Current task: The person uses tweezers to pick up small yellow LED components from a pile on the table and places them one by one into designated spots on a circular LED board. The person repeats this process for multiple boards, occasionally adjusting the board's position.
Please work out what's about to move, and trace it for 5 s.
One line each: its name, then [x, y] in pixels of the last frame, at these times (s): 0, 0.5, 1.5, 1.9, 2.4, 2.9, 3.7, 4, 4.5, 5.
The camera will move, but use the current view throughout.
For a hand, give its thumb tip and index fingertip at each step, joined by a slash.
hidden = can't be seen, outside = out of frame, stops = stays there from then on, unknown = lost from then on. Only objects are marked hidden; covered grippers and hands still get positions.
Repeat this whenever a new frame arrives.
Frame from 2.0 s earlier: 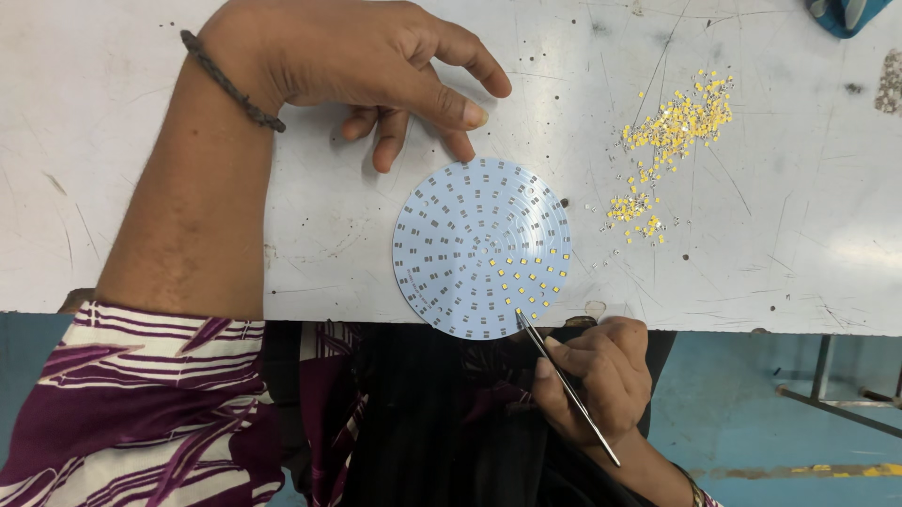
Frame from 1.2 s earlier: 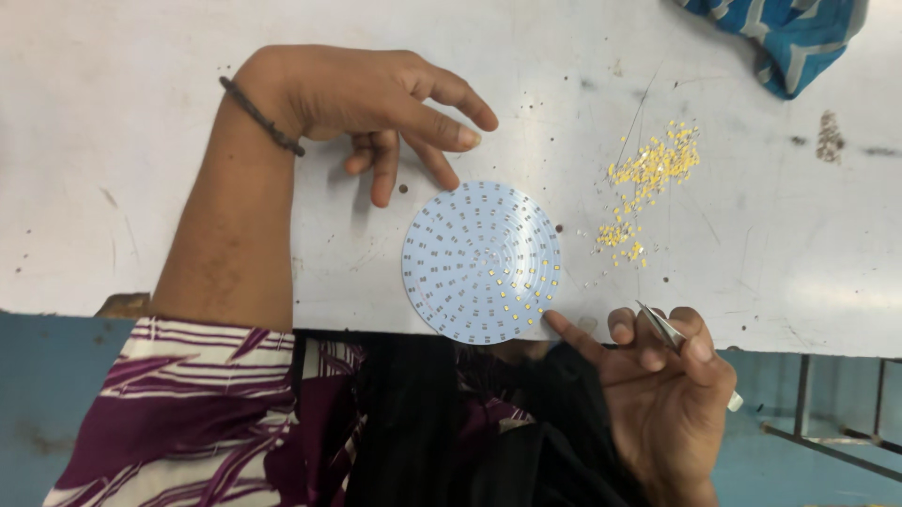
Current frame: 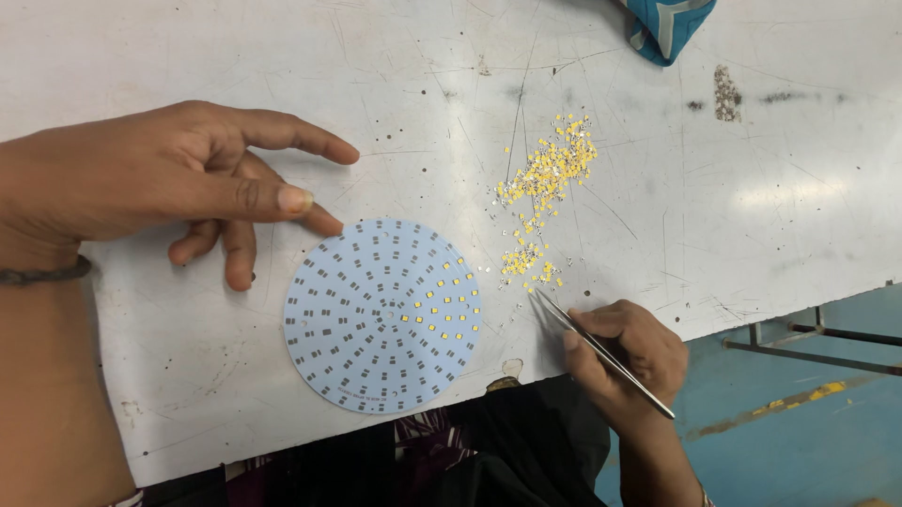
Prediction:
metal tweezers: [606, 355] [601, 352] [522, 420] [607, 341] [603, 338] [551, 405] [603, 342] [598, 336] [591, 336] [535, 429]
left hand: [316, 199]/[333, 160] [319, 207]/[361, 156] [312, 214]/[351, 152] [336, 197]/[353, 149] [334, 206]/[347, 153] [310, 211]/[348, 151] [331, 199]/[354, 145] [335, 199]/[355, 147] [336, 202]/[351, 149] [320, 203]/[349, 143]
right hand: [566, 324]/[585, 325] [563, 325]/[576, 320] [485, 388]/[505, 385] [572, 312]/[586, 309] [566, 308]/[580, 303] [513, 373]/[533, 370] [557, 320]/[569, 319] [559, 310]/[578, 312] [553, 315]/[572, 315] [497, 395]/[515, 392]

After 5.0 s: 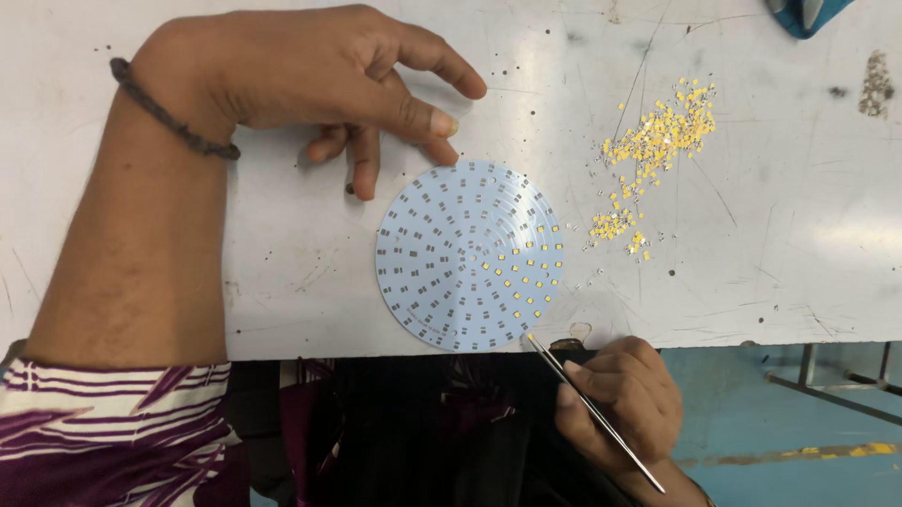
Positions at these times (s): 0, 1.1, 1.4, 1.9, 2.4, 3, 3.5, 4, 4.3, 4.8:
metal tweezers: [596, 414] [712, 305] [727, 257] [725, 259] [689, 316] [742, 308] [765, 288] [734, 249] [708, 273] [794, 375]
round pale blue LED board: [469, 256] [469, 256] [469, 256] [473, 263] [453, 282] [482, 182] [492, 152] [467, 228] [459, 237] [448, 246]
left hand: [439, 139]/[466, 88] [402, 44]/[400, 37] [300, 110]/[321, 69] [255, 198]/[295, 117] [302, 100]/[320, 63] outside outside unknown
right hand: [561, 373]/[580, 374] [705, 287]/[684, 297] [729, 236]/[713, 252] [729, 239]/[714, 260] [694, 291]/[680, 310] [745, 287]/[727, 317] [811, 289]/[783, 323] [775, 253]/[742, 287] [744, 270]/[720, 293] [778, 370]/[741, 355]

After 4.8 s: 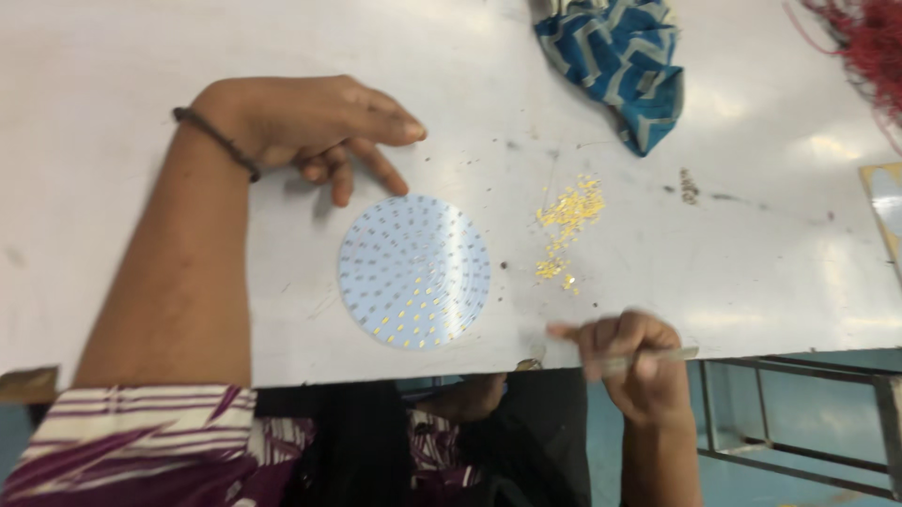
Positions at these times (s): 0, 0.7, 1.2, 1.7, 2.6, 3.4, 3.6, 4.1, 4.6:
metal tweezers: [641, 359] [682, 203] [632, 289] [656, 272] [663, 278] [570, 362] [556, 359] [549, 359] [548, 357]
left hand: [419, 135]/[403, 134] [419, 146]/[397, 138] [417, 155]/[404, 143] [341, 151]/[387, 147] [409, 152]/[403, 142] [410, 172]/[408, 161] stops
right hand: [631, 356]/[611, 355] [671, 190]/[667, 206] [617, 280]/[610, 283] [645, 257]/[636, 267] [654, 265]/[643, 268] [545, 343]/[546, 335] [531, 332]/[543, 329] [521, 334]/[532, 327] [520, 335]/[531, 324]

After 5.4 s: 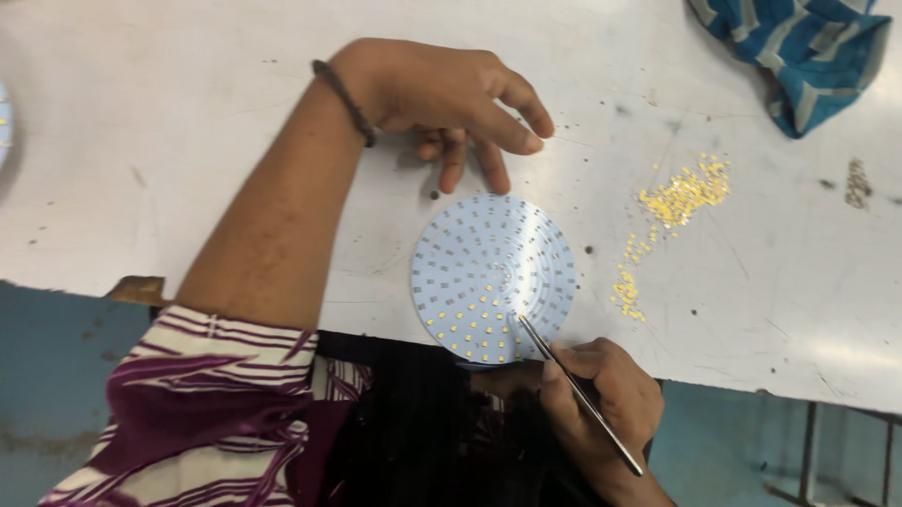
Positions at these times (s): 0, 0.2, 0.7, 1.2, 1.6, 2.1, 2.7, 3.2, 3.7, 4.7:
metal tweezers: [581, 394] [559, 376] [546, 377] [690, 315] [680, 312] [679, 315] [678, 311] [587, 356] [597, 315] [690, 306]
round pale blue LED board: [493, 279] [493, 279] [493, 279] [493, 279] [493, 279] [493, 279] [493, 279] [473, 283] [475, 286] [479, 290]
left hand: [527, 152]/[534, 127] [525, 160]/[529, 131] [522, 161]/[524, 136] [540, 150]/[539, 136] [539, 156]/[536, 144] [540, 162]/[532, 144] [534, 157]/[534, 137] [528, 175]/[540, 152] [542, 184]/[553, 158] [545, 186]/[553, 164]
right hand: [547, 359]/[563, 355] [529, 340]/[546, 341] [515, 336]/[538, 344] [668, 283]/[678, 280] [649, 278]/[663, 279] [651, 284]/[663, 283] [651, 281]/[660, 278] [549, 337]/[558, 325] [557, 320]/[554, 302] [657, 283]/[661, 274]

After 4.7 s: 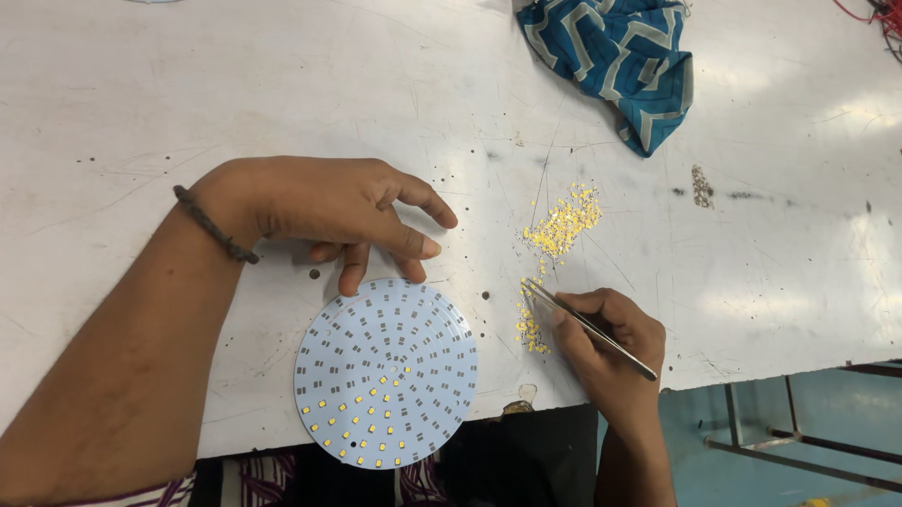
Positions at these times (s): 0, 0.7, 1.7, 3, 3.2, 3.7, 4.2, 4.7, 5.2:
metal tweezers: [591, 330] [588, 338] [470, 423] [583, 342] [584, 344] [587, 374] [515, 398] [605, 374] [588, 373]
left hand: [432, 258]/[443, 222] [433, 254]/[439, 223] [413, 250]/[422, 218] [419, 245]/[422, 217] [422, 247]/[424, 217] [409, 243]/[415, 217] [409, 250]/[419, 215] [411, 239]/[420, 211] [415, 245]/[423, 213]
right hand: [560, 313]/[562, 302] [558, 316]/[557, 303] [429, 397]/[445, 389] [550, 321]/[561, 311] [549, 322]/[562, 313] [550, 345]/[555, 340] [472, 398]/[476, 376] [563, 347]/[569, 339] [553, 351]/[562, 343]

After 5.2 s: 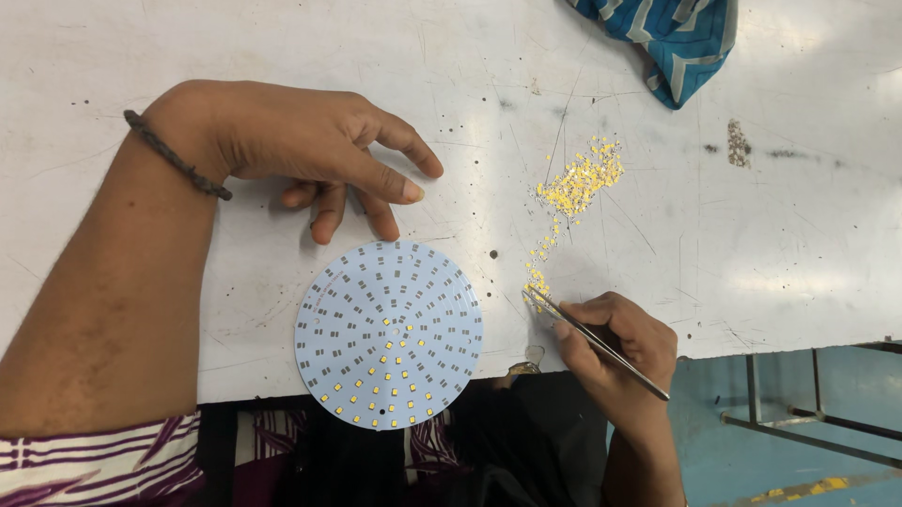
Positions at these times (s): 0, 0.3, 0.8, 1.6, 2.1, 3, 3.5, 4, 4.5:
metal tweezers: [599, 344] [600, 343] [600, 342] [492, 415] [502, 418] [583, 371] [508, 443] [487, 437] [620, 373]
right hand: [563, 319]/[572, 311] [564, 319]/[573, 312] [560, 317]/[572, 308] [459, 386]/[473, 376] [468, 389]/[483, 377] [552, 340]/[570, 341] [473, 407]/[487, 402] [453, 399]/[468, 396] [590, 345]/[602, 343]

